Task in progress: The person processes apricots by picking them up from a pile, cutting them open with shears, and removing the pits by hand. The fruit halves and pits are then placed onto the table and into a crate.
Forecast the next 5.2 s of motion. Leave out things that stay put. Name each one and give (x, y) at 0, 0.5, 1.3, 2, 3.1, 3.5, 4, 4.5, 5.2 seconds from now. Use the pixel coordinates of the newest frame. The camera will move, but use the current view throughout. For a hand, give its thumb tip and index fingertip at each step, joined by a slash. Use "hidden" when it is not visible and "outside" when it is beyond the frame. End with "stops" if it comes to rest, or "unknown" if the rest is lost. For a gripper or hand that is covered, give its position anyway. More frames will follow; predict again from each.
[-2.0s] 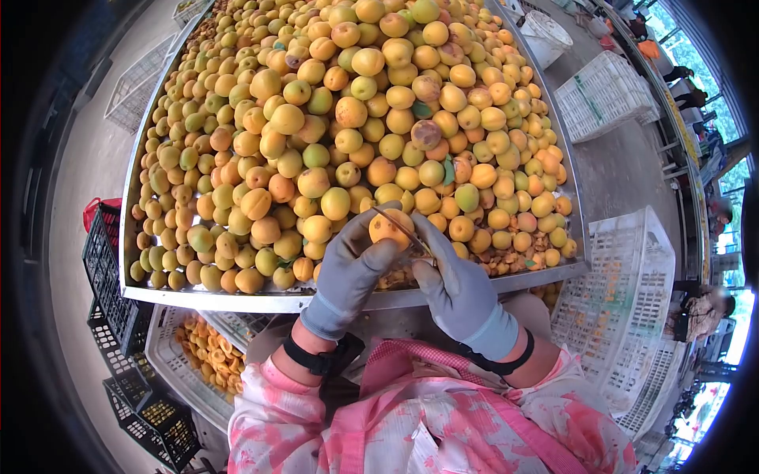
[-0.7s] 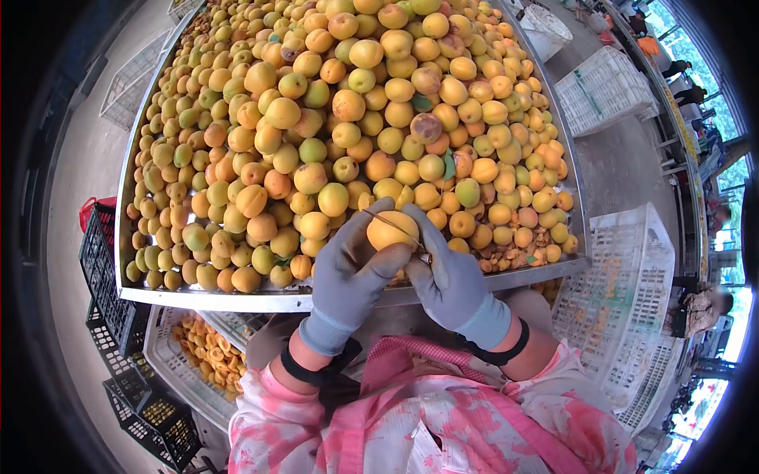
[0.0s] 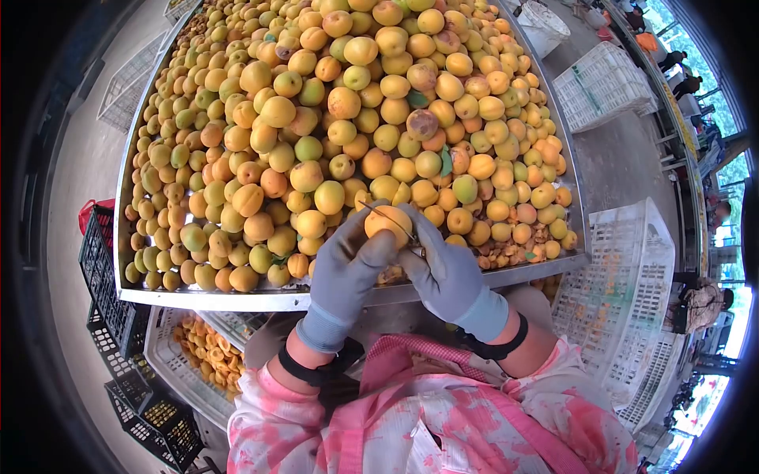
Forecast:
red-handled curved knife: (410, 239) (411, 238) (392, 253) (449, 212) (465, 206) (445, 193) (471, 163) (475, 203) (459, 223)
orange apricot: (387, 225) (389, 223) (373, 241) (377, 237) (404, 260) (408, 267) (418, 263) (415, 263) (411, 264)
left hand: (396, 240)/(385, 206) (397, 242)/(380, 202) (396, 251)/(375, 216) (390, 240)/(390, 209) (431, 273)/(427, 257) (434, 281)/(432, 257) (453, 277)/(447, 265) (430, 259)/(426, 229) (406, 251)/(401, 233)
right hand: (403, 259)/(415, 197) (400, 256)/(414, 193) (384, 274)/(392, 209) (436, 229)/(447, 219) (418, 210)/(411, 209) (417, 198)/(397, 220) (477, 155)/(451, 187) (448, 207)/(462, 199) (447, 243)/(450, 215)

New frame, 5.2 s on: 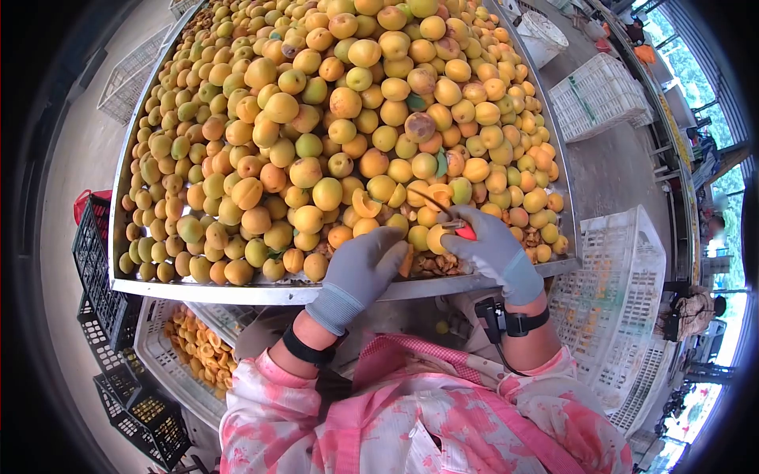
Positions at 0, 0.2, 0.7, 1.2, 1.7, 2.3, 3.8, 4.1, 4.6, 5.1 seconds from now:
red-handled curved knife: (453, 223) (443, 218) (438, 208) (421, 215) (398, 231) (401, 234) (404, 232) (407, 236) stops
yellow apricot: (440, 239) (411, 229) (407, 233) (367, 215) (366, 211) (374, 216) (384, 218) stops
left hand: (401, 248)/(396, 231) (412, 248)/(412, 216) (392, 243)/(401, 213) (355, 212)/(368, 190) (360, 216)/(371, 188) (367, 221)/(377, 200) (392, 234)/(393, 209) (396, 238)/(388, 205) (391, 241)/(376, 193) (403, 242)/(382, 192)
right hand: (442, 241)/(445, 215) (424, 238)/(422, 210) (432, 218)/(410, 205) (418, 218)/(401, 199) (393, 250)/(396, 203) (396, 252)/(402, 203) (397, 252)/(410, 194) (399, 255)/(409, 199) (402, 256)/(405, 202) (397, 256)/(409, 196)

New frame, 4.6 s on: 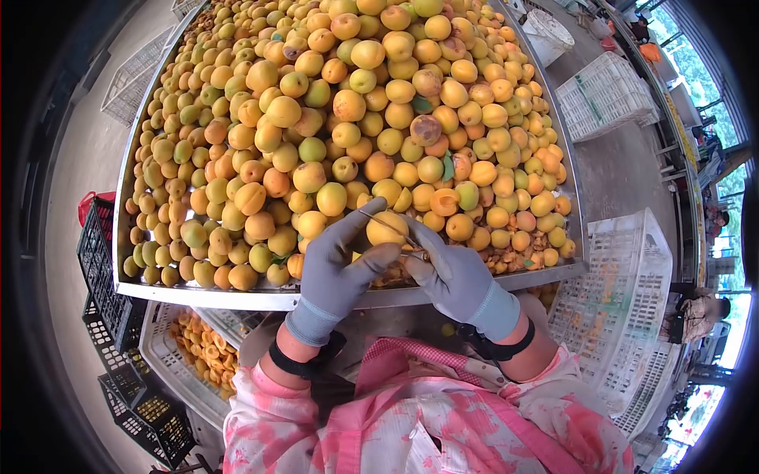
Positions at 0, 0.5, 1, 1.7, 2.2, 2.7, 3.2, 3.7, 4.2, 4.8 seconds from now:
red-handled curved knife: (414, 245) (414, 246) (404, 242) (390, 247) (392, 256) (401, 260) (405, 243) (406, 245) (412, 245) (415, 246)
yellow apricot: (387, 230) (391, 231) (385, 231) (374, 239) (384, 251) (389, 255) (383, 232) (385, 233) stops
left hand: (396, 250)/(380, 200) (408, 252)/(386, 199) (403, 249)/(378, 201) (403, 250)/(375, 207) (407, 264)/(396, 217) (411, 264)/(401, 221) (396, 249)/(380, 203) (397, 250)/(383, 206) (406, 258)/(386, 206) (396, 251)/(382, 209)
right hand: (407, 264)/(411, 209) (402, 264)/(414, 203) (396, 262)/(406, 201) (385, 273)/(392, 211) (403, 282)/(401, 226) (409, 286)/(403, 231) (397, 263)/(403, 205) (395, 266)/(403, 212) (401, 269)/(407, 208) (409, 265)/(410, 211)

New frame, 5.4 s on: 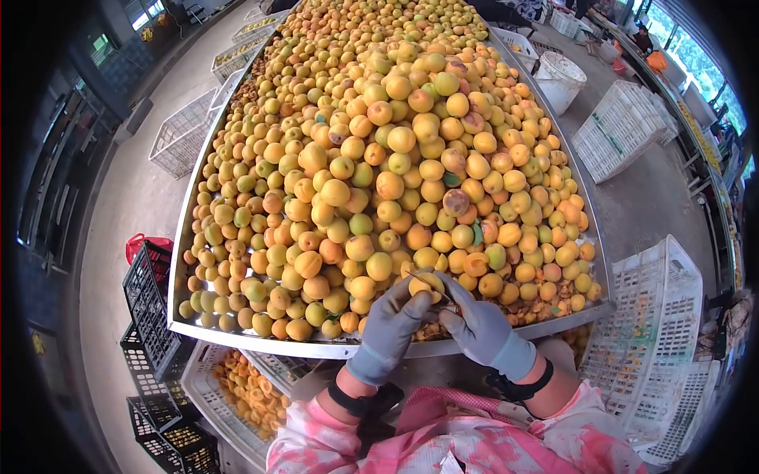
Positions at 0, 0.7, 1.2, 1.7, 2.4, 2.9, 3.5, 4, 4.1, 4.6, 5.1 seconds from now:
red-handled curved knife: (441, 296) (441, 299) (430, 304) (438, 326) (441, 306) (446, 305) (445, 305) stops
yellow apricot: (426, 287) (425, 284) (417, 294) (424, 316) (424, 296) (427, 293) (427, 294) (427, 296) (426, 298) (423, 296) (420, 294)
left hand: (426, 294)/(431, 271) (433, 298)/(417, 264) (437, 302)/(419, 266) (442, 328)/(430, 287) (436, 307)/(420, 270) (437, 302)/(426, 271) (434, 305)/(419, 268) (434, 304)/(421, 271) (435, 309)/(423, 273) (435, 309)/(423, 270) (430, 303)/(418, 270)
right hand: (441, 313)/(444, 267) (436, 314)/(442, 266) (423, 322)/(432, 272) (439, 343)/(434, 293) (434, 322)/(439, 275) (437, 316)/(439, 272) (435, 318)/(436, 275) (438, 317)/(434, 277) stops

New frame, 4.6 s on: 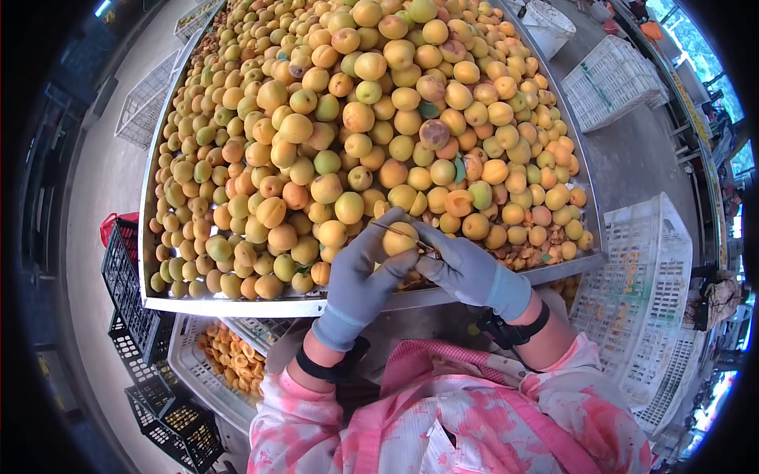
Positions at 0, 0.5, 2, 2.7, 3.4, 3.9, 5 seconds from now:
red-handled curved knife: (423, 246) (422, 245) (413, 237) (556, 200) (569, 186) (540, 168) (434, 229)
yellow apricot: (400, 239) (397, 238) (387, 234) (412, 255) (434, 256) (435, 257) (418, 288)
left hand: (415, 254)/(399, 210) (409, 248)/(393, 209) (391, 238)/(391, 215) (412, 266)/(424, 225) (413, 260)/(450, 240) (438, 264)/(447, 234) (422, 279)/(429, 269)
right hand: (418, 259)/(410, 218) (415, 259)/(407, 219) (399, 253)/(406, 225) (551, 177)/(503, 185) (573, 165)/(523, 183) (533, 147)/(496, 176) (402, 249)/(400, 230)

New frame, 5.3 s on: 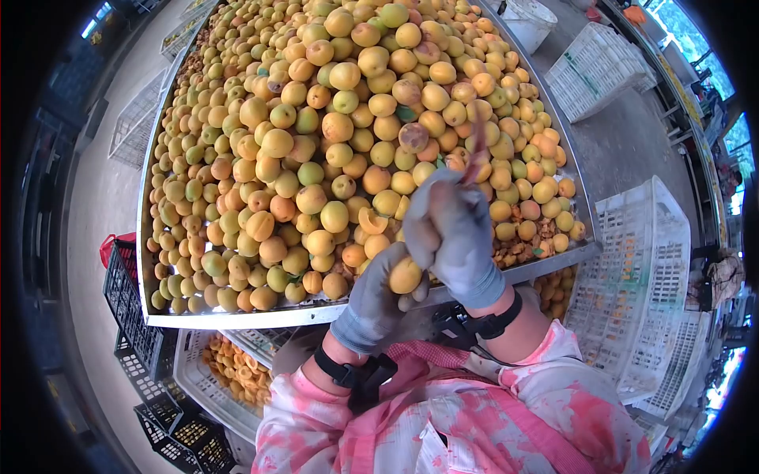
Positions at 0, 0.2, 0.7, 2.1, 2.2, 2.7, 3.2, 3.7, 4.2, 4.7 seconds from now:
red-handled curved knife: (467, 180) (512, 173) (416, 208) (531, 202) (536, 199) (526, 204) (512, 203) (447, 200) (378, 278) (494, 194)
yellow apricot: (406, 275) (417, 267) (390, 244) (421, 275) (423, 277) (423, 278) (418, 289) (409, 280) stops
left hand: (404, 250)/(426, 265) (395, 247)/(430, 240) (401, 262)/(381, 208) (412, 291)/(438, 250) (411, 293)/(442, 254) (409, 296)/(440, 258) (404, 272)/(446, 269) (410, 266)/(428, 262) (417, 282)/(414, 268) (405, 259)/(434, 260)
right hand: (424, 202)/(410, 211) (514, 146)/(486, 183) (404, 208)/(392, 213) (518, 182)/(470, 213) (528, 176)/(478, 214) (516, 184)/(469, 221) (498, 183)/(457, 224) (415, 191)/(404, 214) (348, 294)/(362, 281) (463, 185)/(445, 225)

